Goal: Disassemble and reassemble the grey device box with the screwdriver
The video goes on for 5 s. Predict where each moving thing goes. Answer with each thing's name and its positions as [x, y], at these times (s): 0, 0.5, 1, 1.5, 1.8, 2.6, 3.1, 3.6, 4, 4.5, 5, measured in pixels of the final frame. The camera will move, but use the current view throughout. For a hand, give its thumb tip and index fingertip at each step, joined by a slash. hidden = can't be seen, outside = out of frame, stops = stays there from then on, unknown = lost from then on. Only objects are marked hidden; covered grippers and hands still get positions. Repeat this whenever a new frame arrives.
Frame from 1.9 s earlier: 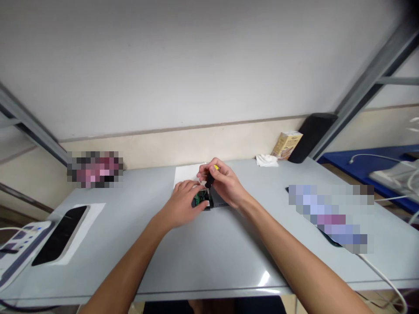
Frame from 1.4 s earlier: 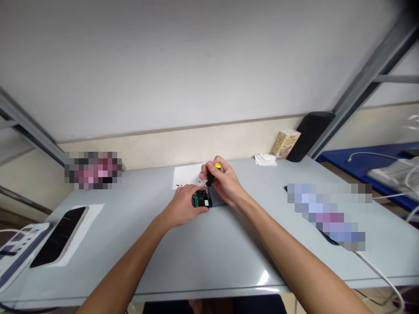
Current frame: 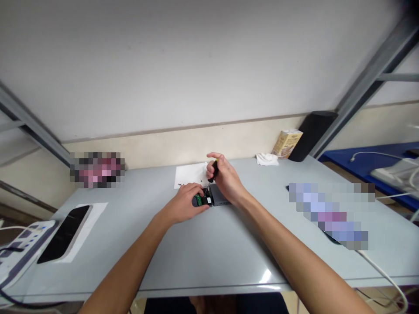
black and yellow screwdriver: [213, 174] [211, 174] [216, 172] [223, 168] [223, 168] [206, 177] [226, 167] [218, 168] [214, 168] stops
left hand: [207, 206]/[202, 200] [208, 207]/[203, 200] [208, 206]/[204, 200] [208, 207]/[205, 200] [205, 206]/[201, 194] [186, 192]/[187, 196] [190, 196]/[191, 189] [190, 194]/[187, 195] [188, 193]/[187, 197] [187, 183]/[188, 189] [191, 187]/[192, 188]
right hand: [216, 156]/[211, 161] [212, 159]/[206, 163] [212, 161]/[218, 166] [227, 153]/[228, 165] [228, 152]/[231, 166] [206, 167]/[208, 171] [227, 156]/[225, 160] [214, 164]/[213, 163] [215, 160]/[214, 162] [215, 159]/[215, 164] [218, 156]/[216, 163]

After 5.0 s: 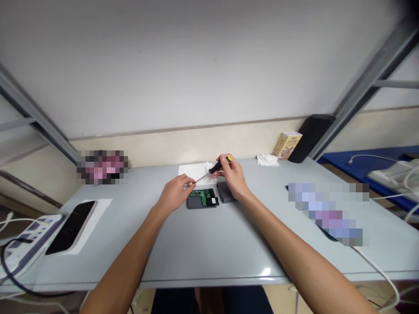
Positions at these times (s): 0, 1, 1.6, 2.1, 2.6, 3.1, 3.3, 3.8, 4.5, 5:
black and yellow screwdriver: [215, 168] [209, 174] [205, 175] [202, 176] [203, 175] [200, 178] [200, 178] [201, 176] stops
left hand: [194, 185]/[195, 186] [191, 179]/[191, 188] [194, 188]/[191, 196] stops
right hand: [221, 155]/[219, 162] [211, 162]/[211, 167] [203, 169]/[202, 164] [204, 171]/[201, 167] [204, 170]/[202, 166] [204, 174]/[195, 172] [201, 175]/[196, 172] [196, 171]/[199, 170] [198, 164]/[201, 167] [198, 160]/[201, 166]

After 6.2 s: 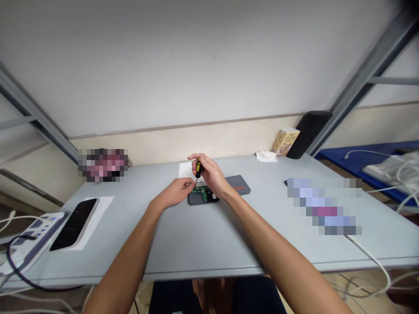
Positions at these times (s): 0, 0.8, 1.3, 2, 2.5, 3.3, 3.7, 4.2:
black and yellow screwdriver: [198, 171] [225, 150] [240, 177] [217, 183] [235, 153] [207, 170] stops
grey device box base with circuit board: [204, 195] [204, 195] [203, 194] [208, 198] [210, 198] [208, 187] stops
grey device box cover: [236, 185] [236, 185] [231, 186] [209, 191] [210, 192] [208, 183] stops
left hand: [195, 185]/[193, 192] [197, 185]/[195, 191] [194, 206]/[196, 187] [203, 207]/[201, 185] [204, 208]/[201, 189] [200, 183]/[195, 193] [185, 174]/[187, 183] [185, 179]/[186, 180]
right hand: [200, 155]/[192, 162] [217, 150]/[211, 149] [237, 194]/[228, 179] [215, 206]/[210, 188] [227, 150]/[222, 153] [212, 159]/[208, 167] stops

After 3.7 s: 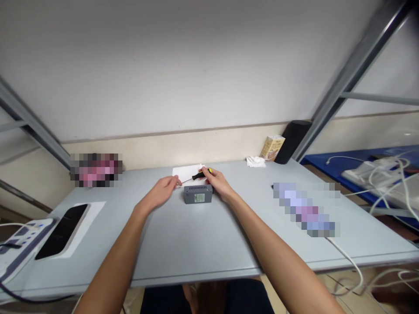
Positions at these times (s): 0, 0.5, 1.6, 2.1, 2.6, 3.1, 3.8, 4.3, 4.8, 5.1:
black and yellow screwdriver: [197, 176] [198, 176] [202, 170] [207, 166] [218, 165] [219, 165] [229, 168] [223, 170] [228, 164] [204, 169]
left hand: [178, 179]/[180, 189] [178, 184]/[179, 185] [180, 179]/[181, 183] [184, 176]/[184, 180] [196, 182]/[194, 186] [198, 183]/[195, 187] [205, 192]/[207, 188] [205, 192]/[208, 190] [205, 193]/[209, 192] [175, 173]/[180, 173]
right hand: [202, 167]/[198, 173] [203, 166]/[200, 172] [209, 160]/[204, 166] [216, 155]/[211, 161] [228, 151]/[221, 161] [228, 151]/[222, 161] [234, 148]/[232, 162] [223, 153]/[222, 162] [235, 145]/[231, 155] [213, 160]/[210, 165]

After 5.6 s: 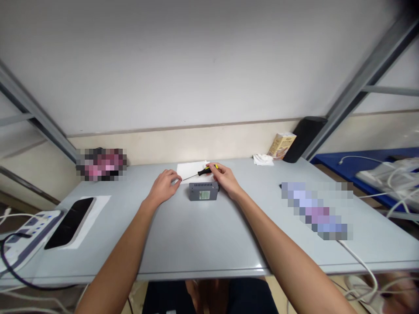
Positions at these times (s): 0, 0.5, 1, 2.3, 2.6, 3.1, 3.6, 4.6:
black and yellow screwdriver: [202, 172] [201, 173] [204, 170] [214, 166] [215, 168] [220, 164] [230, 162] [226, 165]
grey device box cover: [203, 185] [203, 185] [203, 185] [203, 185] [203, 185] [203, 185] [203, 199] [206, 198]
left hand: [180, 180]/[182, 182] [179, 180]/[181, 182] [182, 179]/[184, 181] [186, 175]/[188, 176] [192, 182]/[193, 182] [193, 187]/[195, 183] [196, 185]/[193, 185] [200, 204]/[199, 190]
right hand: [209, 164]/[206, 167] [208, 165]/[204, 168] [211, 162]/[207, 165] [222, 152]/[218, 159] [222, 152]/[219, 161] [229, 147]/[224, 156] [240, 151]/[235, 160] [235, 152]/[230, 161]

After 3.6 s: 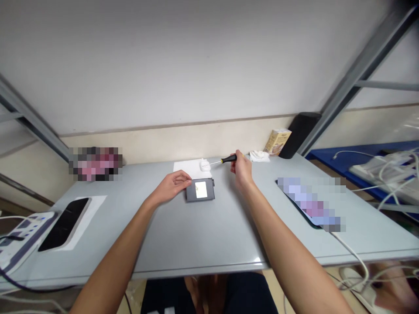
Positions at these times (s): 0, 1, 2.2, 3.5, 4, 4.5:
black and yellow screwdriver: [227, 160] [223, 162] [220, 164] [211, 175] [210, 180] [214, 175]
grey device box cover: [200, 197] [204, 196] [204, 200] [200, 185] [200, 189] [204, 198]
left hand: [193, 182]/[191, 183] [197, 201]/[196, 188] [183, 193]/[184, 195] [189, 185]/[190, 186] [192, 191]/[193, 187] [195, 185]/[193, 184]
right hand: [237, 148]/[232, 157] [231, 149]/[227, 159] [227, 146]/[223, 155] [210, 193]/[206, 183] [212, 195]/[209, 188] [207, 189]/[209, 184]

